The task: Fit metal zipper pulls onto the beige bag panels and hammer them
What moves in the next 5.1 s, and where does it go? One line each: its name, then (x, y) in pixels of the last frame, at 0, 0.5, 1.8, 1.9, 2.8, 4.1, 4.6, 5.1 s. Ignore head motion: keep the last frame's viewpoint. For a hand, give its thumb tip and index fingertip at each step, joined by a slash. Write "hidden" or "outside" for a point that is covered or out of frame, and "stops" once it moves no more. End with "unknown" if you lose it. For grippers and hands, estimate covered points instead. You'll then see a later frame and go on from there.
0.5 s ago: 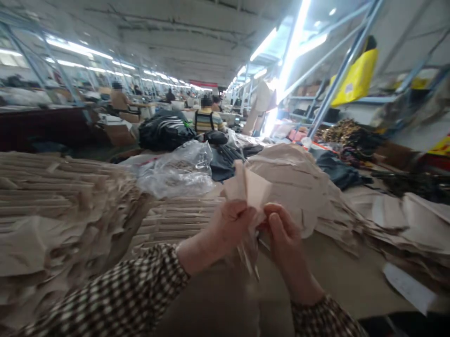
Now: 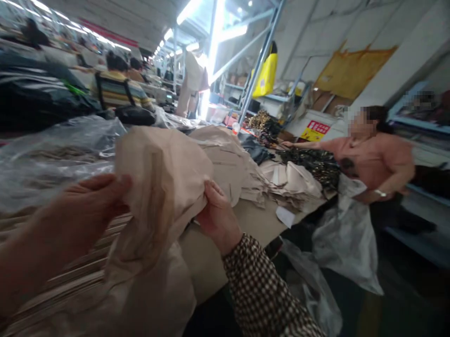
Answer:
beige zippered bag panel: (158, 206) (123, 272) outside outside (124, 303) hidden (121, 202) outside
left hand: (134, 178)/(145, 185) (158, 177)/(159, 198) unknown
right hand: (203, 179)/(196, 181) (208, 197)/(195, 193) unknown

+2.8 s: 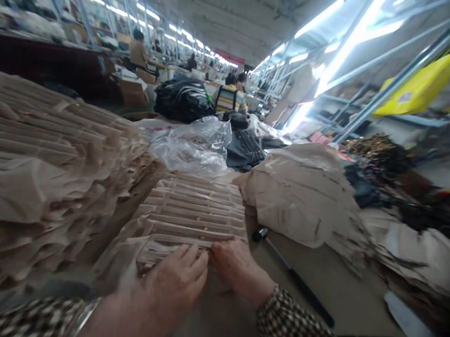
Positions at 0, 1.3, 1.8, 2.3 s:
beige zippered bag panel: (204, 271) hidden (254, 199) outside

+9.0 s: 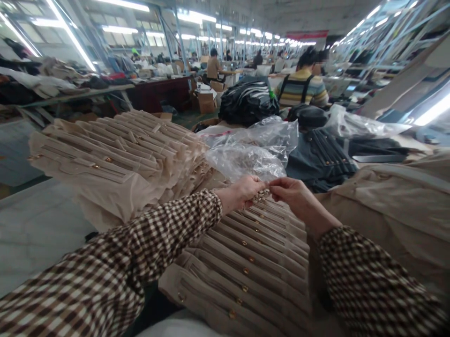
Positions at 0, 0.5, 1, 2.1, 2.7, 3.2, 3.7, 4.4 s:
bunch of gold metal zipper pulls: (261, 196) (261, 194) (261, 191) (266, 190) (264, 192) (263, 184) (263, 184) hidden
left hand: (273, 183)/(266, 190) (264, 192)/(262, 191) (273, 173)/(269, 175) (266, 187)/(264, 191) (266, 189)/(260, 189) (270, 179)/(264, 184) (269, 183)/(264, 186) (264, 192)/(264, 195)
right hand: (268, 187)/(268, 188) (269, 197)/(265, 196) (270, 198)/(262, 194) (272, 197)/(269, 196) (271, 198)/(269, 201) (264, 183)/(265, 187) (267, 181)/(271, 184) (267, 195)/(266, 200)

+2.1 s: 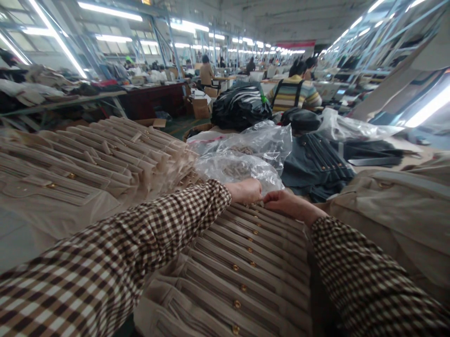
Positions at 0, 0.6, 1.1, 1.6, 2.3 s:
right hand: (267, 208)/(263, 208) (265, 209)/(264, 213) (257, 195)/(258, 198) (259, 192)/(264, 194) (260, 206)/(260, 211)

